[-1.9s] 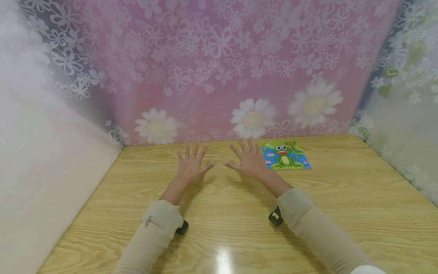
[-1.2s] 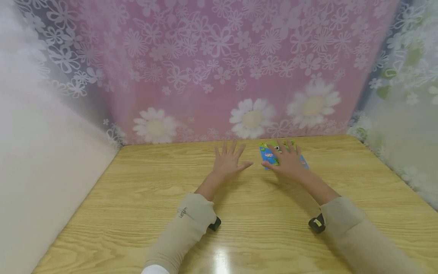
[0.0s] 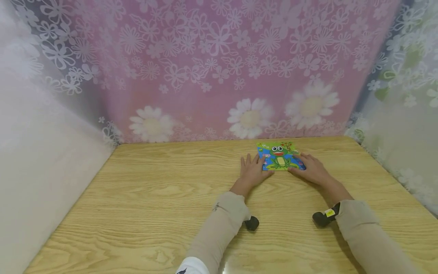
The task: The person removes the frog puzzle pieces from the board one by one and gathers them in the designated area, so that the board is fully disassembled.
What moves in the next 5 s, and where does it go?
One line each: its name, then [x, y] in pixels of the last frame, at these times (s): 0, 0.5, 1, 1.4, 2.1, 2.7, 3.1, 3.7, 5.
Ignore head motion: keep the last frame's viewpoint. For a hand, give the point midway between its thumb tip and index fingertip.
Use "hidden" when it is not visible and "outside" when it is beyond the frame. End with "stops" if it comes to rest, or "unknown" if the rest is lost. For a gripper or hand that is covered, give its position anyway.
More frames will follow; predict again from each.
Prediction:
frog puzzle board: [281, 156] [280, 157] [274, 162] [268, 166] [258, 172] [248, 177] [241, 181] [232, 186] [217, 197]
green puzzle piece with blue tab: [264, 147] [263, 148] [257, 152] [251, 155] [243, 161] [232, 165] [225, 169] [217, 173] [201, 183]
frog eyes puzzle piece: [277, 148] [276, 148] [271, 152] [266, 156] [256, 161] [246, 165] [239, 169] [231, 174] [216, 184]
apple tree puzzle piece: [289, 146] [289, 147] [283, 152] [278, 155] [270, 160] [260, 164] [253, 168] [245, 172] [231, 182]
blue puzzle piece with pink lotus: [266, 156] [265, 157] [259, 161] [254, 164] [244, 170] [234, 175] [226, 180] [217, 185] [201, 196]
left hand: [274, 162] [272, 164] [266, 168] [260, 171] [249, 178] unknown
right hand: [295, 161] [294, 163] [289, 168] [283, 172] [275, 179] [266, 185] [260, 189] [252, 196] [239, 208]

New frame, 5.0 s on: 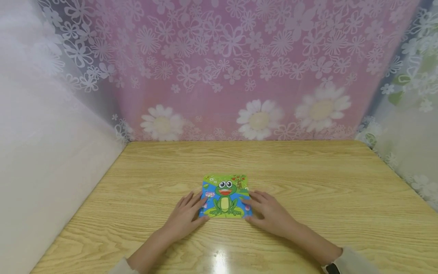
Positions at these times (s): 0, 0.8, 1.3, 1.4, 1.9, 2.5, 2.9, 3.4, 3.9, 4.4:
left hand: [213, 206] [208, 208] [209, 192] stops
right hand: [248, 208] [244, 210] [230, 193] [226, 191] [213, 184] stops

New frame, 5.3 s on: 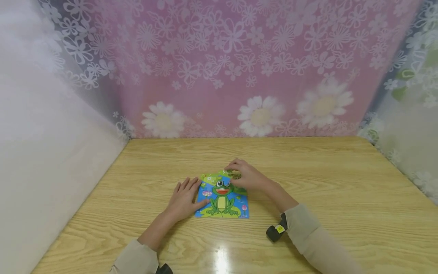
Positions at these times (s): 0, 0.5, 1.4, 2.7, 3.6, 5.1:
green puzzle piece with blue tab: [229, 176] [246, 176] [259, 181] [258, 182] hidden hidden
right hand: [231, 175] [249, 175] [263, 180] [261, 179] [228, 180] [227, 181]

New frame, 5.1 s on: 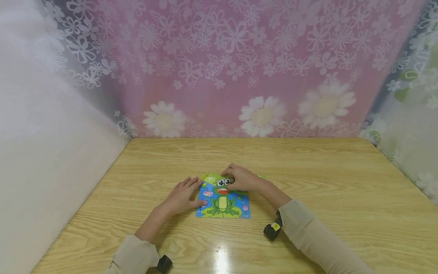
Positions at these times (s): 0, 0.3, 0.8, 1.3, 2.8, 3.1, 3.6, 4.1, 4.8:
frog eyes puzzle piece: [224, 181] [229, 178] [253, 178] [272, 178] hidden hidden [280, 181] stops
right hand: [228, 181] [234, 178] [256, 177] [277, 177] [268, 178] [253, 177] [240, 181] stops

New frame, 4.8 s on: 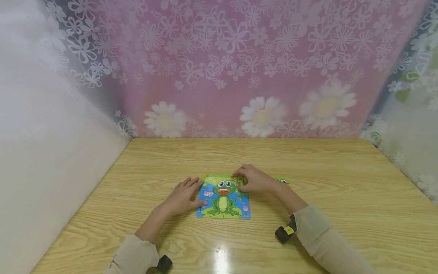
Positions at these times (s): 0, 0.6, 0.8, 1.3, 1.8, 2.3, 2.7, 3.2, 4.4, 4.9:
apple tree puzzle piece: [240, 181] [241, 181] [242, 180] [258, 178] [282, 179] [296, 181] [300, 183] stops
right hand: [239, 182] [240, 182] [242, 180] [262, 176] [286, 177] [300, 180] [304, 182] [304, 183] [236, 184] [218, 191]

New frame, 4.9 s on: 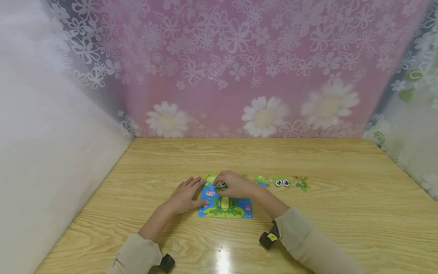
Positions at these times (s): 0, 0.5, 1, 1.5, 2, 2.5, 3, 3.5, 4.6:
blue puzzle piece with pink lotus: [211, 193] [212, 193] [212, 192] [213, 192] [226, 189] [249, 189] [263, 194] stops
right hand: [220, 191] [217, 194] [219, 192] [221, 192] [235, 188] [257, 187] [272, 192] [273, 196] [272, 196]

